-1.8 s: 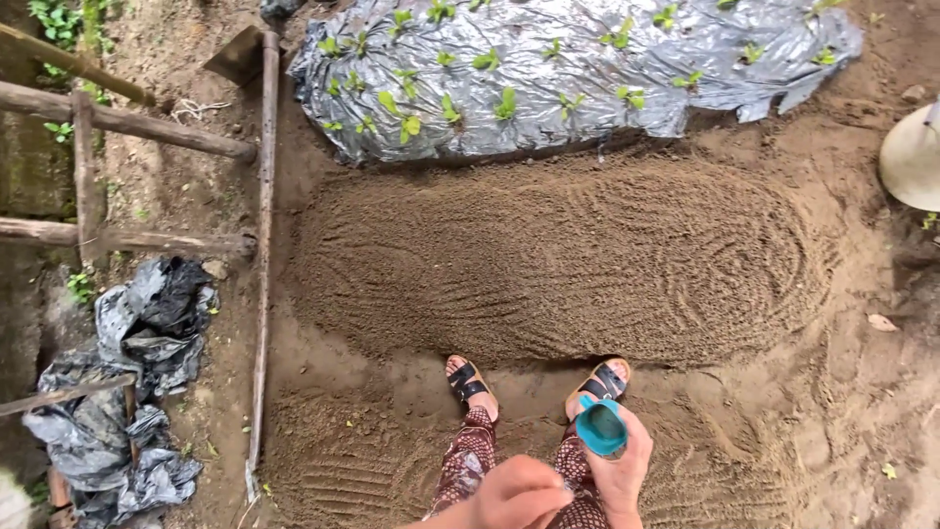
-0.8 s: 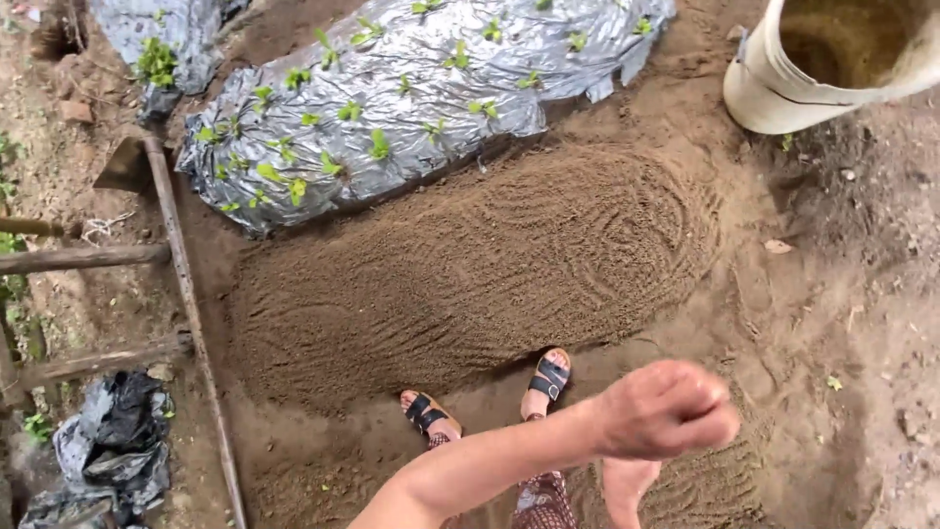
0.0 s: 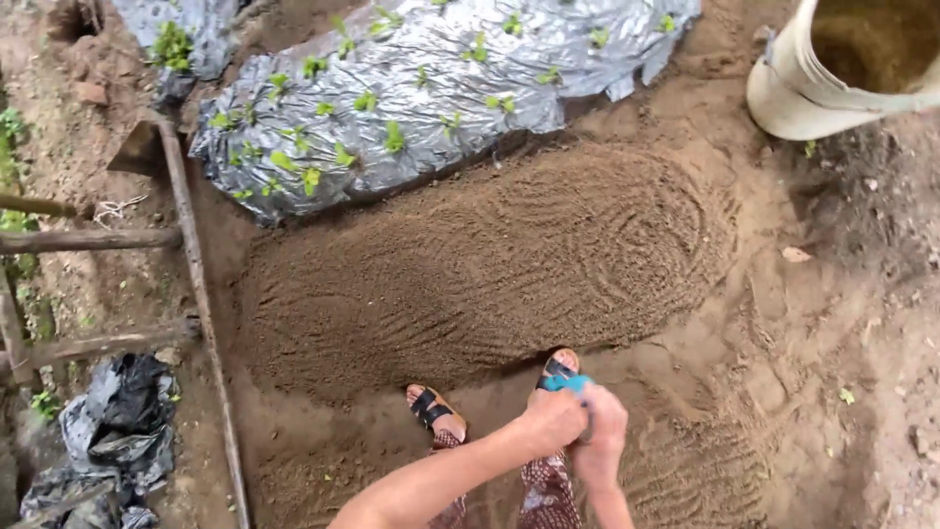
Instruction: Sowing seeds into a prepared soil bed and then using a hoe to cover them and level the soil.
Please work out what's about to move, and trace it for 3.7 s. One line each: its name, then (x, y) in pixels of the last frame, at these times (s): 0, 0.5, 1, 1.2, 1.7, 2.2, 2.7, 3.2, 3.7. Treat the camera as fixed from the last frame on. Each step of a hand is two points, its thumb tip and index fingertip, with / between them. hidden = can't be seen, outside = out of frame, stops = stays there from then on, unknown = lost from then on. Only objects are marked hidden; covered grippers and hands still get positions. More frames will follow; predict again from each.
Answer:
small teal plastic cup: (566, 388) (486, 421) (460, 409) (441, 409) (322, 399) (322, 384) (426, 390) (550, 402) (675, 398)
left hand: (578, 416)/(579, 422) (503, 429)/(495, 435) (344, 374)/(348, 352) (206, 369)/(204, 374) (336, 382)/(350, 385) (186, 396)/(179, 384) (120, 390)/(123, 379) (471, 309)/(481, 298) (623, 337)/(633, 344)
right hand: (575, 413)/(590, 389) (491, 430)/(488, 406) (455, 421)/(471, 390) (438, 420)/(450, 386) (331, 413)/(302, 411) (321, 397)/(321, 368) (416, 400)/(435, 375) (528, 402)/(574, 388) (644, 396)/(704, 390)

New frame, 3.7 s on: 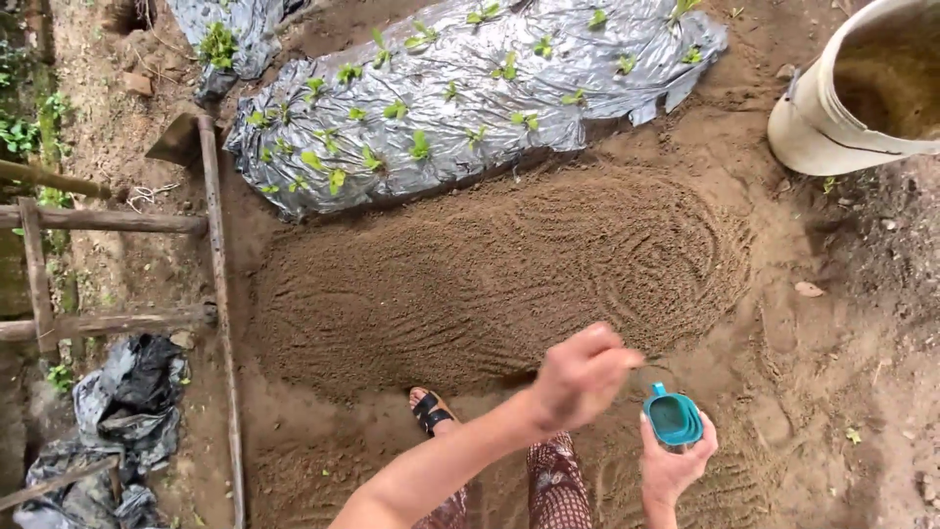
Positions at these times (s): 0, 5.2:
left hand: (625, 352)/(634, 359) (319, 369)/(326, 340)

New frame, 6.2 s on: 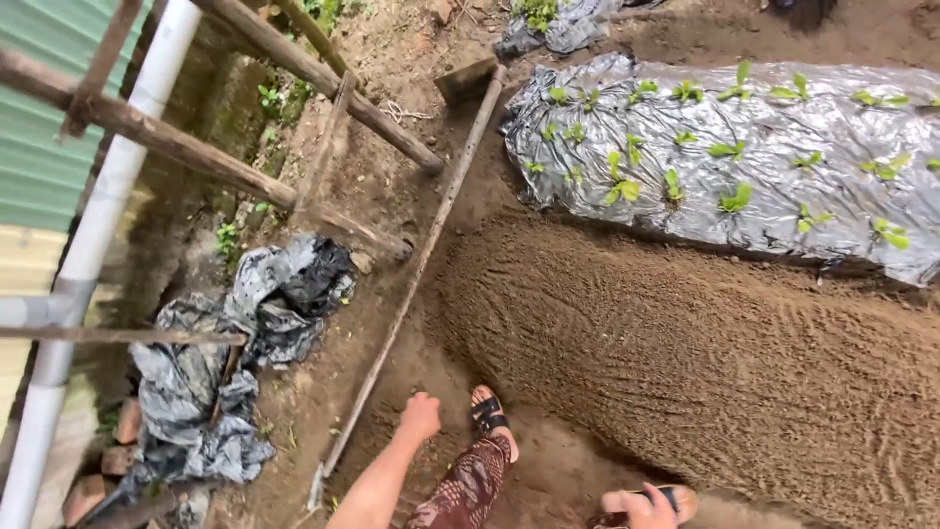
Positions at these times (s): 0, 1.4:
long wooden-handled hoe: (421, 264) (410, 294)
left hand: (430, 416)/(433, 414) (397, 349)/(398, 338)
right hand: (614, 512)/(622, 497) (515, 384)/(521, 375)

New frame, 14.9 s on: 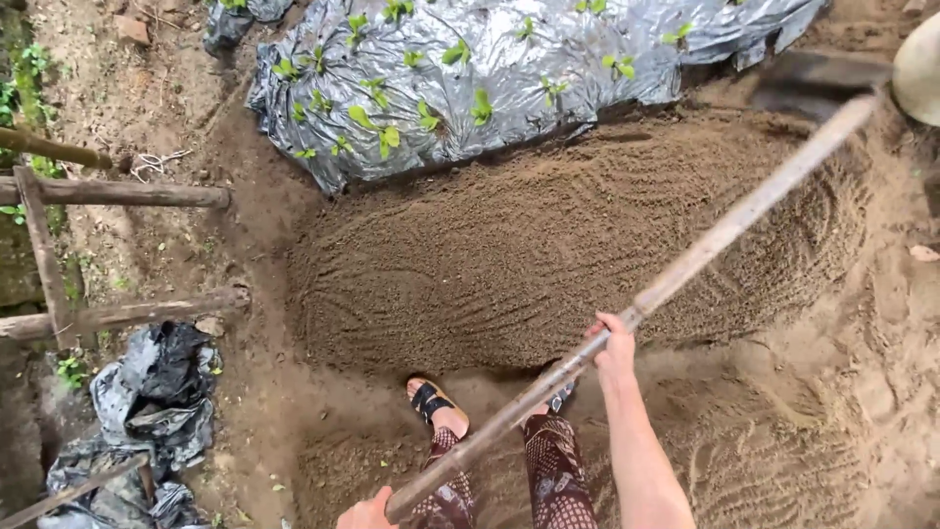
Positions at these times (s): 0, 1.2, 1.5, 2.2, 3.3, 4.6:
long wooden-handled hoe: (624, 320) (611, 320) (606, 344) (670, 387) (631, 413) (436, 440)
left hand: (407, 527)/(392, 504) (392, 386)/(398, 371) (374, 408)/(378, 395) outside/(457, 527) outside/(389, 523) (193, 526)/(199, 502)
right hand: (595, 314)/(603, 318) (664, 285)/(660, 299) (620, 360)/(641, 317) (685, 354)/(694, 358) (643, 383)/(650, 390) (517, 388)/(522, 406)

